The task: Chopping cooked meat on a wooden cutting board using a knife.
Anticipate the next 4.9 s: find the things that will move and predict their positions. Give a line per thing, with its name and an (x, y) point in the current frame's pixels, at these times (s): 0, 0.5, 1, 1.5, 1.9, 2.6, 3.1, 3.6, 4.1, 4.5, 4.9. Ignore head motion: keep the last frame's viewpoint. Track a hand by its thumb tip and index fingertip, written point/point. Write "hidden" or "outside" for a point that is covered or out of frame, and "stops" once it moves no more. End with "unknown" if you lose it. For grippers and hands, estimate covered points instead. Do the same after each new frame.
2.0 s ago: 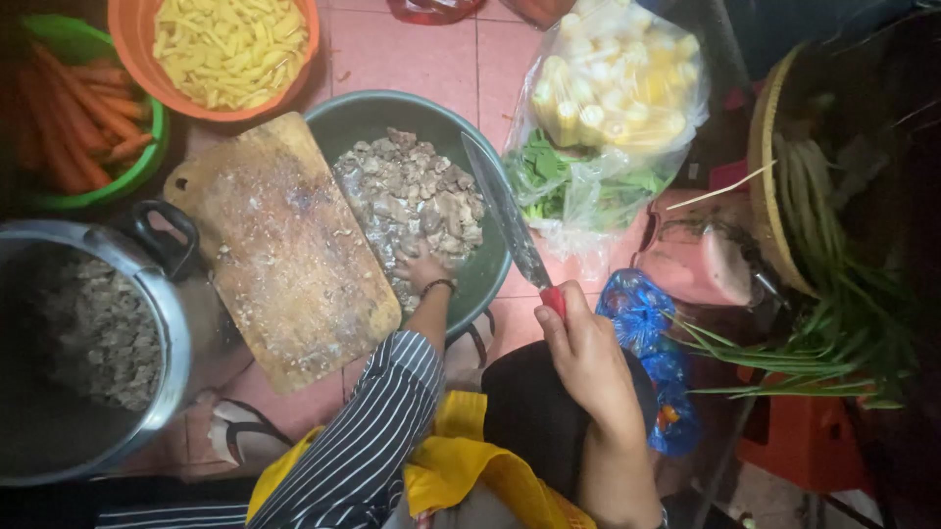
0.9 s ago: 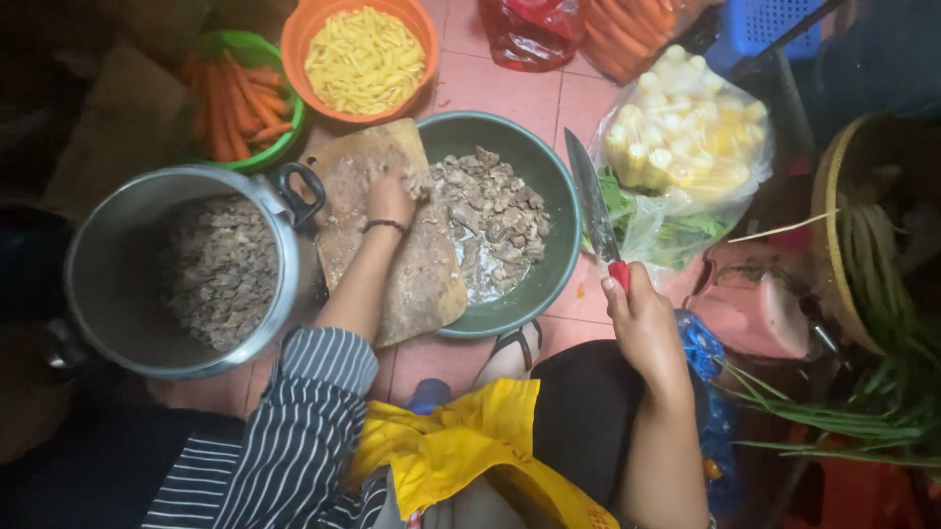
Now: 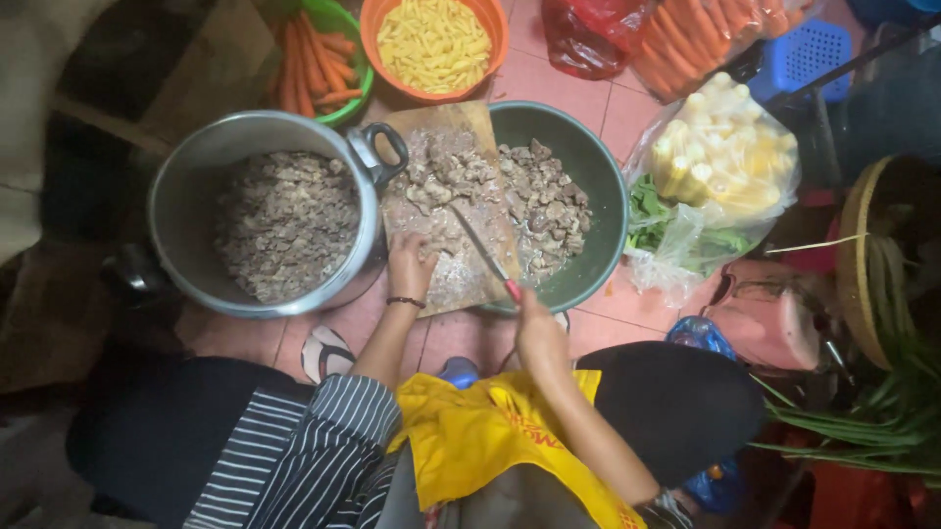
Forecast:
red-handled kitchen knife: (487, 256) (449, 255) (469, 271) (459, 278) (458, 280) (463, 275) (465, 304) (486, 281) stops
left hand: (436, 256)/(428, 240) (432, 245)/(433, 244) (431, 256)/(431, 245) (433, 250)/(431, 243) (417, 243)/(417, 237) (432, 246)/(431, 246) (474, 240)/(470, 218) (452, 264)/(450, 250) (450, 264)/(441, 246) (450, 254)/(450, 243) (444, 250)/(448, 238)
right hand: (526, 310)/(523, 298) (479, 296)/(481, 289) (495, 321)/(500, 319) (486, 325)/(491, 314) (487, 330)/(495, 318) (487, 315)/(494, 308) (488, 337)/(496, 328) (505, 328)/(517, 325) stops

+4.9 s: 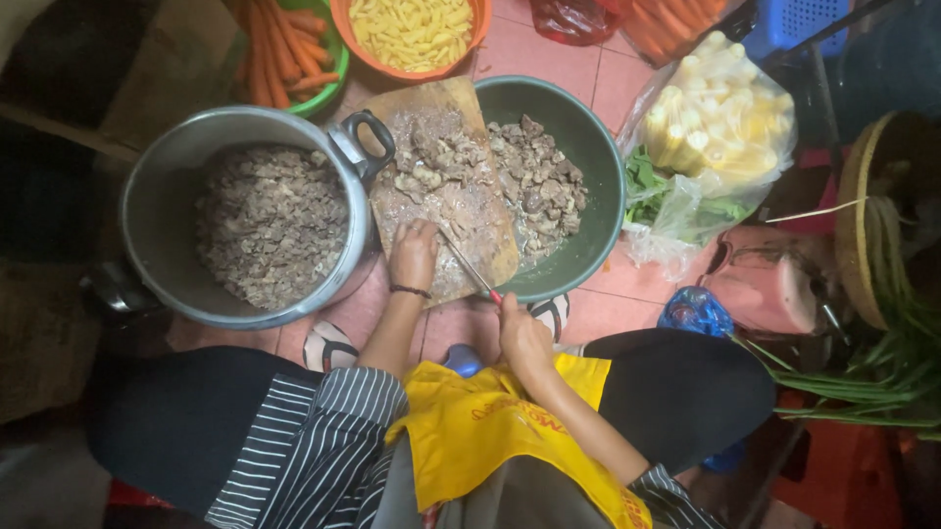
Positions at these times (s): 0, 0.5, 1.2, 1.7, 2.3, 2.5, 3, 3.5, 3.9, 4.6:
red-handled kitchen knife: (472, 269) (463, 261) (451, 255) (468, 293) (464, 282) (447, 261) (468, 306) (472, 275) (464, 281) (587, 240)
left hand: (431, 240)/(435, 228) (434, 237)/(430, 231) (425, 239)/(423, 235) (422, 244)/(423, 232) (427, 245)/(425, 242) (426, 247)/(425, 245) (447, 231)/(454, 222) (432, 249)/(431, 242) (427, 247)/(424, 242) (474, 235)/(455, 207)
right hand: (502, 312)/(510, 309) (497, 302)/(498, 296) (484, 295)/(487, 294) (500, 333)/(515, 325) (488, 322)/(500, 314) (480, 307)/(484, 301) (495, 347)/(508, 340) (495, 318)/(507, 311) (491, 324)/(500, 314) (606, 299)/(614, 291)

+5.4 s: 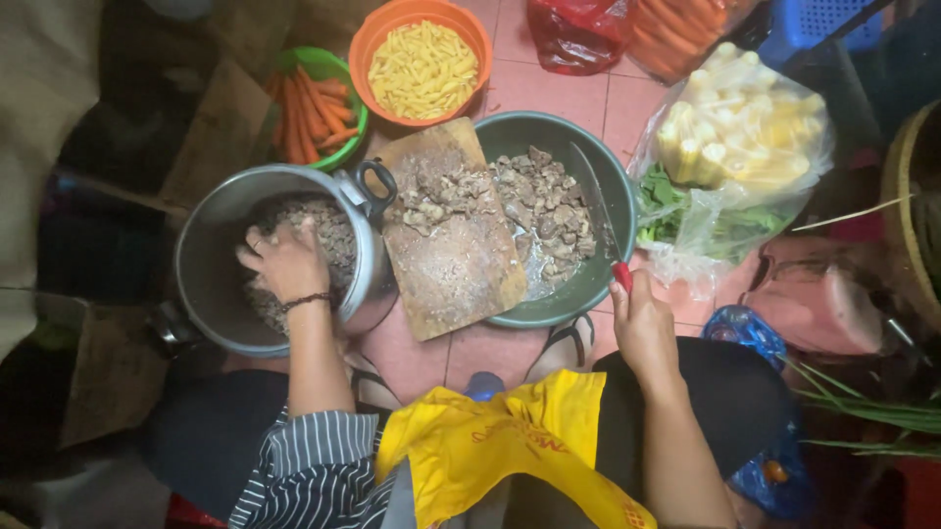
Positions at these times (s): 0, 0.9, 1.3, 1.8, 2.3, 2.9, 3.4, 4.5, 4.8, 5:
red-handled kitchen knife: (606, 225) (502, 282) (464, 290) (480, 280) (460, 286) (460, 293) (468, 304) (498, 274) (491, 275) (479, 284)
left hand: (306, 223)/(287, 226) (437, 254)/(436, 245) (432, 261)/(432, 256) (424, 268)/(416, 249) (427, 262)/(421, 249) (422, 261)/(424, 254) (416, 261)/(412, 253) (413, 237)/(410, 233) (450, 260)/(445, 243) (446, 266)/(440, 251)
right hand: (613, 285)/(628, 283) (532, 320)/(543, 318) (487, 325)/(495, 320) (501, 314)/(513, 311) (489, 321)/(498, 316) (482, 330)/(491, 323) (498, 349)/(509, 340) (520, 316)/(533, 312) (513, 317)/(528, 314) (506, 325)/(520, 321)

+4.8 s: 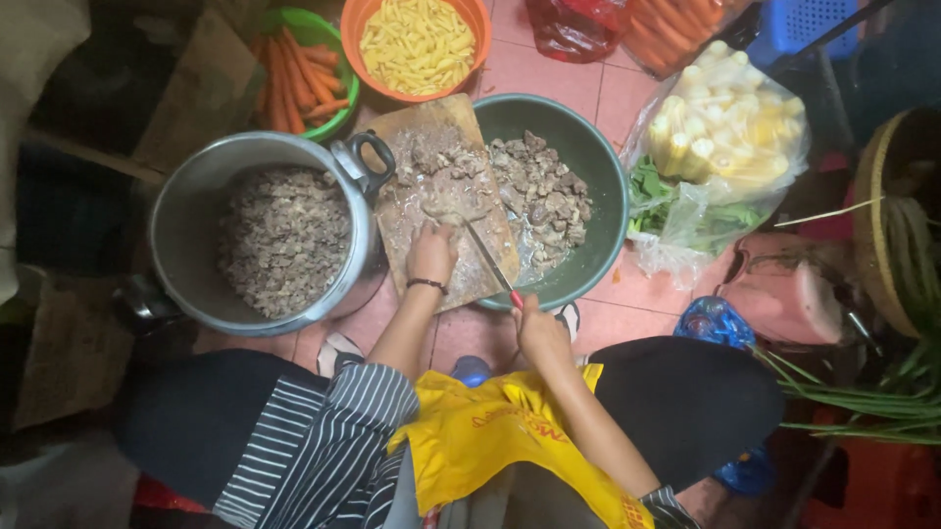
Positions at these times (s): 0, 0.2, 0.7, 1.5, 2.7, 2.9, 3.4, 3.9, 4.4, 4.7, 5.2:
red-handled kitchen knife: (494, 266) (480, 274) (465, 263) (474, 273) (462, 273) (446, 259) (459, 277) (470, 298) (479, 279) (484, 269) (465, 275)
left hand: (451, 248)/(447, 230) (448, 254)/(442, 238) (445, 247)/(440, 234) (426, 251)/(424, 238) (429, 240)/(426, 237) (428, 241)/(424, 240) (423, 247)/(422, 242) (432, 226)/(432, 209) (439, 230)/(431, 201) (411, 239)/(417, 224) (420, 246)/(420, 241)
right hand: (514, 310)/(529, 308) (505, 318)/(520, 314) (486, 295)/(493, 292) (498, 315)/(511, 310) (487, 314)/(502, 311) (467, 295)/(482, 291) (481, 314)/(494, 309) (493, 338)/(507, 331) (496, 318)/(509, 319) (503, 310)/(516, 311) (488, 315)/(501, 314)

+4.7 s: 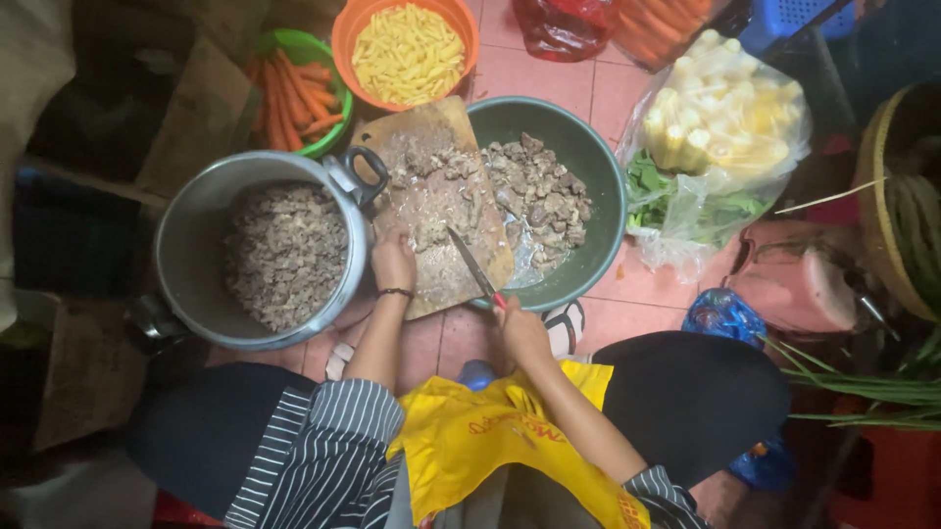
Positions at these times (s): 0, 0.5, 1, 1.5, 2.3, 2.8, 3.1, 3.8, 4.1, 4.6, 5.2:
red-handled kitchen knife: (476, 270) (457, 277) (450, 266) (462, 273) (453, 273) (437, 271) (469, 275) (471, 290) (468, 272) (460, 266) (453, 266)
left hand: (402, 247)/(408, 231) (412, 253)/(411, 247) (428, 257)/(423, 243) (421, 253)/(418, 249) (412, 257)/(410, 255) (413, 254)/(412, 249) (420, 252)/(419, 247) (424, 260)/(420, 232) (416, 253)/(417, 233) (430, 256)/(416, 227) (424, 244)/(419, 235)
right hand: (497, 310)/(510, 310) (482, 315)/(495, 313) (473, 305)/(483, 304) (484, 314)/(499, 311) (479, 312)/(491, 306) (465, 305)/(476, 304) (489, 320)/(503, 313) (499, 327)/(512, 322) (493, 315)/(507, 314) (486, 311)/(500, 309) (479, 304)/(491, 301)

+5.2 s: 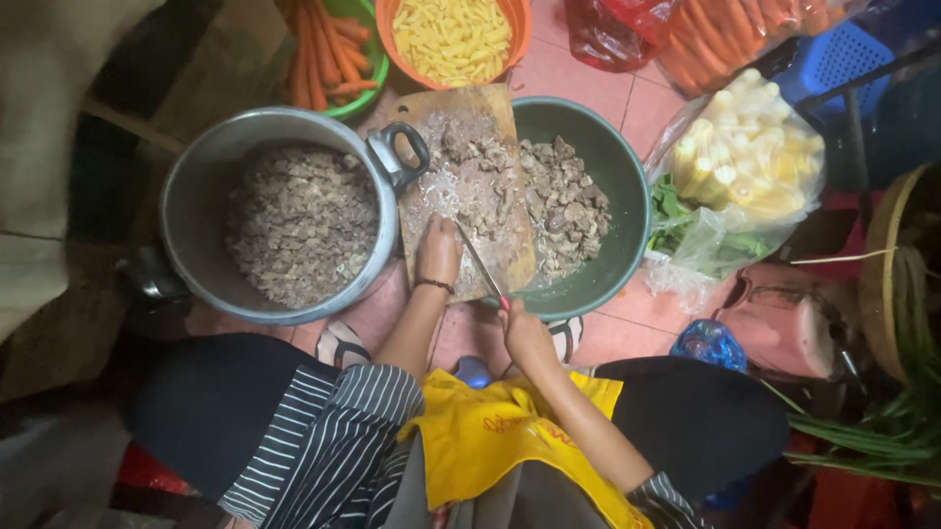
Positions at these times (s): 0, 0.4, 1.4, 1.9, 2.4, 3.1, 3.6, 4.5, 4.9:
red-handled kitchen knife: (482, 267) (483, 267) (660, 241) (644, 244) (621, 230) (620, 227) (613, 226) (597, 240) (582, 262)
handful of cooked meat chunks: (470, 145) (470, 145) (470, 145) (470, 145) (470, 145) (470, 145) (486, 155) stops
left hand: (456, 239)/(452, 229) (454, 235)/(450, 226) (486, 264)/(493, 251) (304, 211)/(298, 195) (353, 202)/(345, 205) (332, 107)/(326, 109) (485, 119)/(474, 115) (496, 236)/(502, 224) (477, 222)/(475, 220)
right hand: (503, 312)/(515, 309) (501, 310)/(513, 305) (665, 300)/(667, 302) (649, 300)/(653, 301) (630, 282)/(636, 282) (635, 285)/(644, 287) (633, 281)/(644, 281) (619, 290)/(630, 291) (604, 306)/(615, 307)

